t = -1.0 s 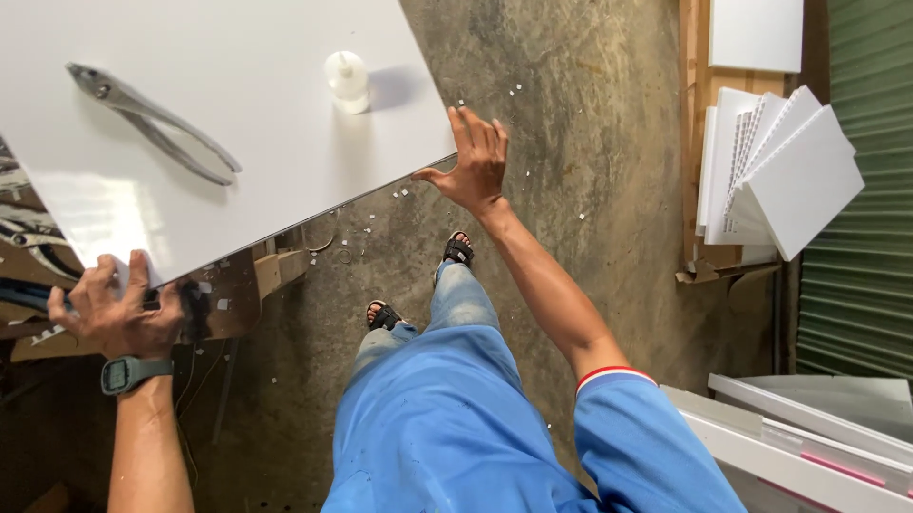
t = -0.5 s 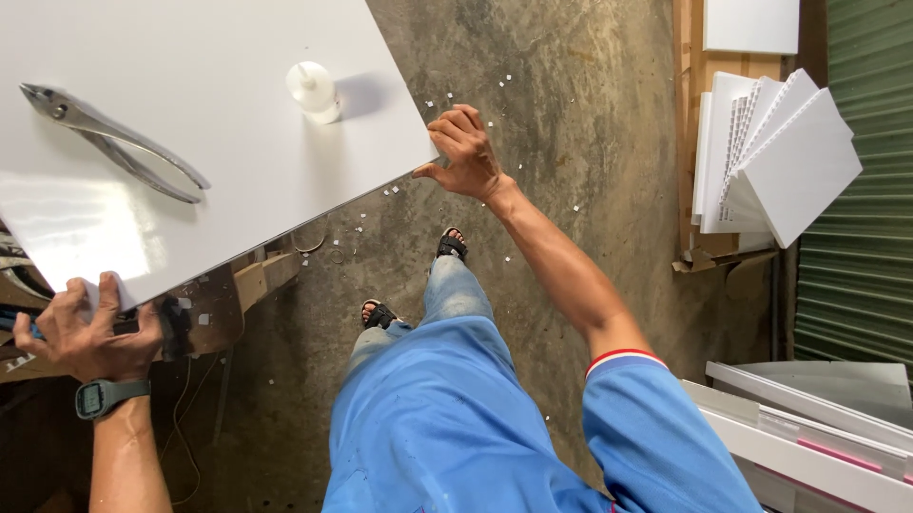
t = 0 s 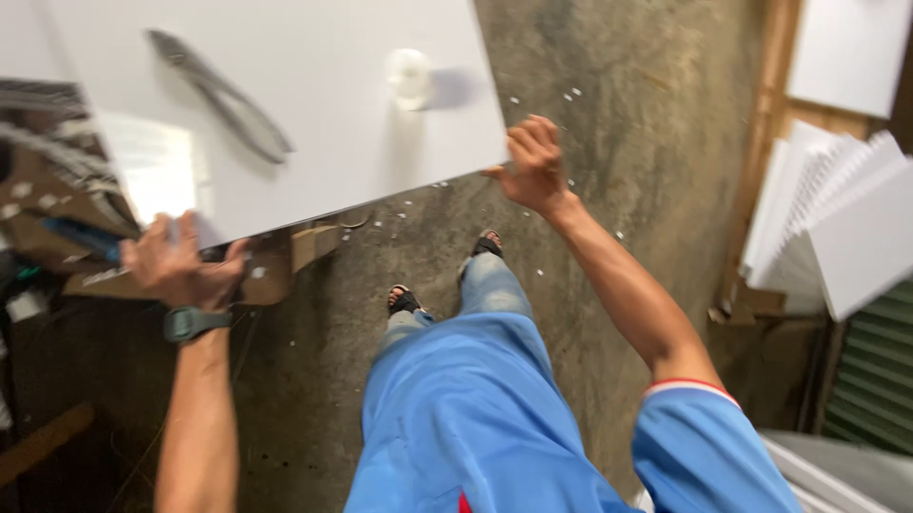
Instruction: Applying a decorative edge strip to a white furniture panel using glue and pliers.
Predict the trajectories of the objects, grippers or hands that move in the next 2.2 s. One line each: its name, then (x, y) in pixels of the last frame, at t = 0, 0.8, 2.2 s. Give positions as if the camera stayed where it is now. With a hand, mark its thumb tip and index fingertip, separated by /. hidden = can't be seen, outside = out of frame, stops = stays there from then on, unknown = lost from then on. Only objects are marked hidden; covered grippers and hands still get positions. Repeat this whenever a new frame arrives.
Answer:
large white furniture panel: (285, 86) (285, 104) (257, 80)
left hand: (244, 243)/(189, 223) (174, 166)/(92, 154) (206, 191)/(123, 154)
right hand: (474, 170)/(502, 148) (449, 179)/(391, 186) (300, 239)/(265, 217)

